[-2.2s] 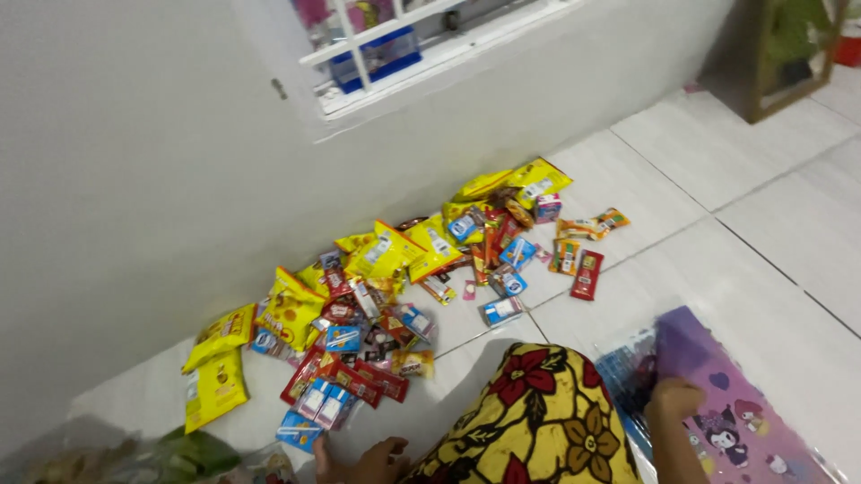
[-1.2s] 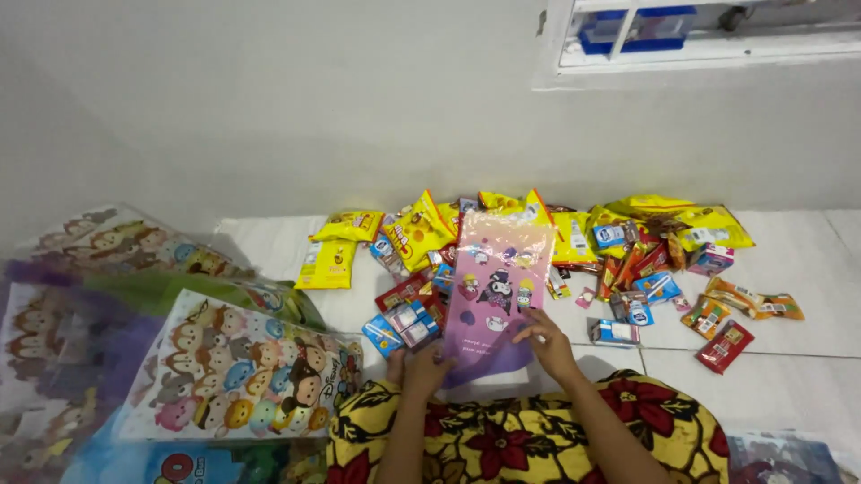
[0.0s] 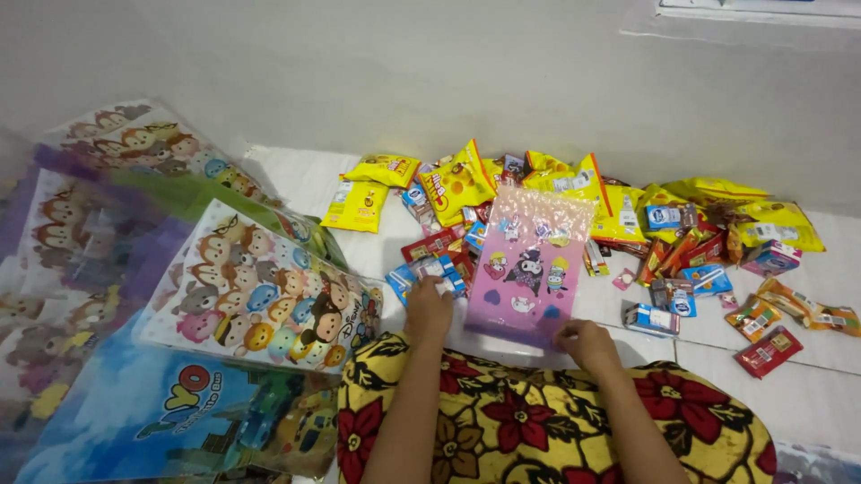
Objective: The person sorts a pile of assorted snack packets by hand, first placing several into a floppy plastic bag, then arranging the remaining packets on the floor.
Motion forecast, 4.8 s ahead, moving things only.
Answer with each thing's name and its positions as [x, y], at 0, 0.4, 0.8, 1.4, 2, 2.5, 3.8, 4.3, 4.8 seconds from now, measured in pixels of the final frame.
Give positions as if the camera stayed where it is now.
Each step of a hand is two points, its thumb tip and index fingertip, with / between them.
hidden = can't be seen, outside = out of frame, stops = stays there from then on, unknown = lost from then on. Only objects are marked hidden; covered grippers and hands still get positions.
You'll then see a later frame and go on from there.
pair of blue and pink milk cartons: [439, 274] [445, 276] [470, 259] [593, 302] [609, 307] [621, 314] stops
small blue milk carton: [402, 284] [402, 284] [402, 284] [402, 284] [398, 279] [439, 254] [591, 318] stops
small blue and brown milk carton: [651, 320] [651, 320] [651, 320] [651, 320] [651, 320] [650, 321] [665, 310] stops
small blue and brown milk carton: [673, 297] [673, 297] [673, 297] [673, 297] [673, 297] [673, 297] [679, 296] [691, 295] [694, 306]
small blue and pink milk carton: hidden hidden hidden hidden hidden hidden [564, 271] [555, 272] [565, 321]
left hand: [446, 293]/[441, 281] [453, 301]/[430, 255] [484, 288]/[455, 248] [486, 283]/[475, 258] [422, 288]/[396, 268] [452, 252]/[419, 235] [568, 305]/[585, 274] [560, 295]/[555, 254] [568, 340]/[571, 305]
right hand: [556, 345]/[554, 339] [574, 365]/[543, 345] [548, 322]/[552, 284] [569, 316]/[607, 300] [584, 312]/[639, 302] [645, 340]/[654, 307] [671, 307]/[667, 284] [680, 305]/[696, 298] [694, 293]/[706, 304]

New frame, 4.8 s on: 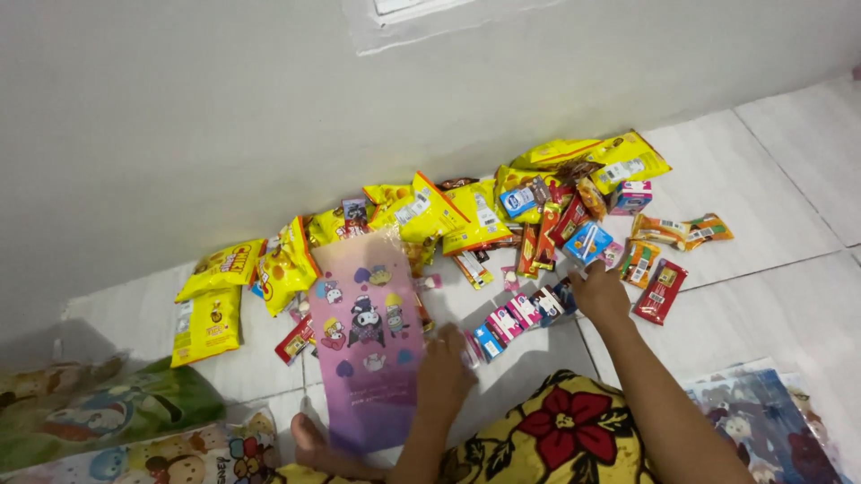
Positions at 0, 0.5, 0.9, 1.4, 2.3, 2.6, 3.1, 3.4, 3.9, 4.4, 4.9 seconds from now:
small blue and pink milk carton: [588, 243] [583, 240] [589, 266] [597, 260] [597, 260] [597, 260] [597, 260] [597, 260] [593, 271] [599, 269] [606, 267]
small pink and blue milk carton: [631, 198] [631, 198] [631, 198] [628, 192] [612, 258] [634, 260] [694, 265] [632, 280] [630, 273] [628, 266] [628, 266]
small blue milk carton with round logo: [523, 199] [523, 199] [523, 199] [523, 199] [523, 199] [523, 199] [523, 199] [523, 199] [523, 199] [512, 199] [599, 223]
small blue and pink milk carton: [467, 350] [474, 360] [465, 345] [469, 344] [471, 340] [474, 340] [474, 335] [475, 336] [477, 337] [478, 335] [482, 329]
left hand: [472, 374]/[460, 338] [488, 378]/[472, 335] [481, 361]/[459, 319] [488, 349]/[470, 316] [490, 345]/[473, 312] [490, 344]/[474, 312] [489, 346]/[473, 310] [489, 346]/[474, 311] [490, 347]/[475, 312] [490, 341]/[478, 312] [495, 339]/[483, 304]
right hand: [571, 268]/[589, 270] [575, 259]/[594, 221] [599, 265]/[620, 249] [623, 213]/[636, 171] [607, 281]/[604, 256] [603, 290]/[580, 269] [716, 266]/[677, 241] [622, 292]/[643, 265] [598, 284]/[616, 277] [528, 224]/[508, 186] [603, 246]/[606, 204]

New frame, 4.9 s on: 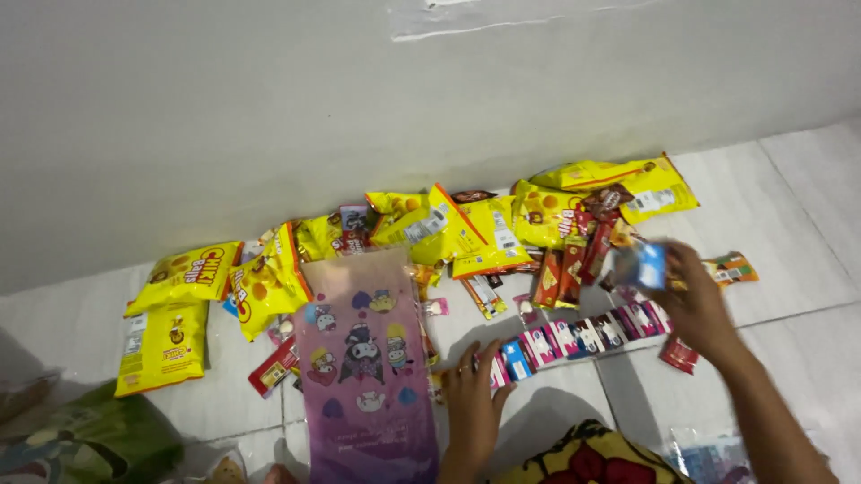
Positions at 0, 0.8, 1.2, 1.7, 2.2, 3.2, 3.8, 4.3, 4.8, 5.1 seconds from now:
pink and purple cartoon plastic bag: [366, 366] [366, 366] [378, 383] [395, 368] [379, 439] [374, 434] [336, 434] [315, 432] [291, 439] [340, 446]
small blue milk carton with round logo: [642, 266] [651, 348] stops
small blue and pink milk carton: [496, 371] [551, 340] stops
small blue and brown milk carton: hidden hidden hidden hidden hidden hidden [226, 311] [226, 311] [241, 301] [420, 274]
yellow Chiki Balls snack bag: [269, 281] [269, 281] [269, 281] [269, 281] [269, 281] [269, 281] [293, 253] [382, 231] stops
yellow Chiki Balls snack bag: [433, 229] [433, 229] [433, 229] [433, 229] [437, 229] [505, 280] [480, 288] stops
yellow Chiki Balls snack bag: [391, 206] [391, 206] [391, 206] [391, 206] [391, 206] [455, 217] [464, 210] stops
yellow Chiki Balls snack bag: [490, 238] [490, 238] [490, 238] [490, 238] [490, 238] [537, 231] [547, 230] stops
left hand: [510, 383]/[500, 342] [546, 372]/[521, 319] [329, 388]/[312, 360] [327, 366]/[310, 339] [306, 421]/[326, 410] [305, 420]/[319, 417] [258, 454]/[284, 435] [214, 478]/[236, 463] outside/[222, 460] [262, 439]/[274, 416]
right hand: [644, 292]/[650, 245] [635, 380]/[674, 350] [506, 397]/[510, 360] [432, 353]/[429, 362] [386, 280]/[377, 238] [438, 292]/[434, 268] [314, 274]/[267, 262] [311, 304]/[276, 278] [277, 306]/[229, 296] [422, 299]/[430, 251]

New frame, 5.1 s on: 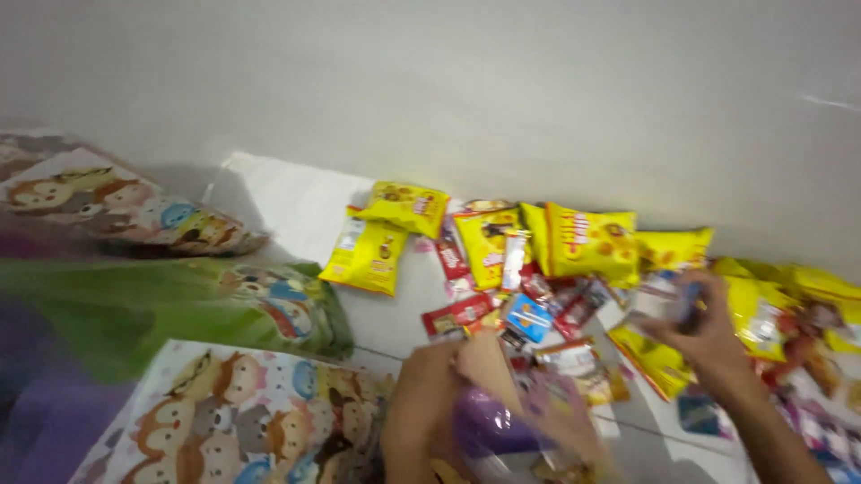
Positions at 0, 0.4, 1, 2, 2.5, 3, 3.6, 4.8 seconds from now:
pink and purple cartoon plastic bag: [518, 417] [523, 418] [519, 424] [520, 366] [519, 369] [525, 389] stops
small blue and brown milk carton: [667, 302] [743, 428] [715, 461] stops
small blue and pink milk carton: [527, 317] [527, 317] [527, 317] [798, 483] [743, 447] outside stops
yellow Chiki Balls snack bag: [654, 355] [654, 355] [694, 337] [683, 365] stops
left hand: [476, 377]/[478, 363] [444, 390]/[456, 376] [439, 394]/[452, 376] [459, 364]/[427, 326] [457, 414]/[435, 375] outside outside outside
right hand: [644, 325]/[676, 286] [722, 424]/[734, 407] [616, 367]/[625, 343] outside/[789, 461] [746, 451]/[745, 431] outside outside outside

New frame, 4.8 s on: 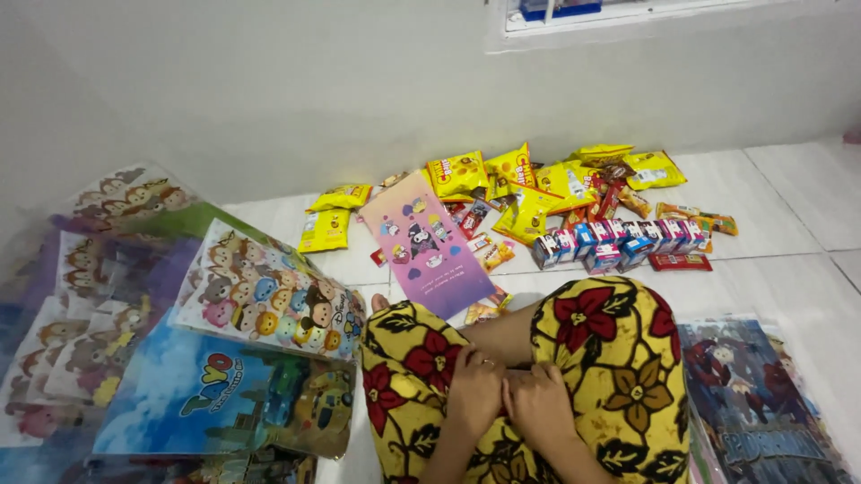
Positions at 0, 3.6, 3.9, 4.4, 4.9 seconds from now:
small blue and pink milk carton: [605, 255] [589, 272] [589, 274] [579, 269] hidden
right hand: [505, 382]/[516, 394] [602, 264]/[608, 252] [596, 288]/[606, 272] [566, 264]/[590, 272] [536, 269]/[594, 258]

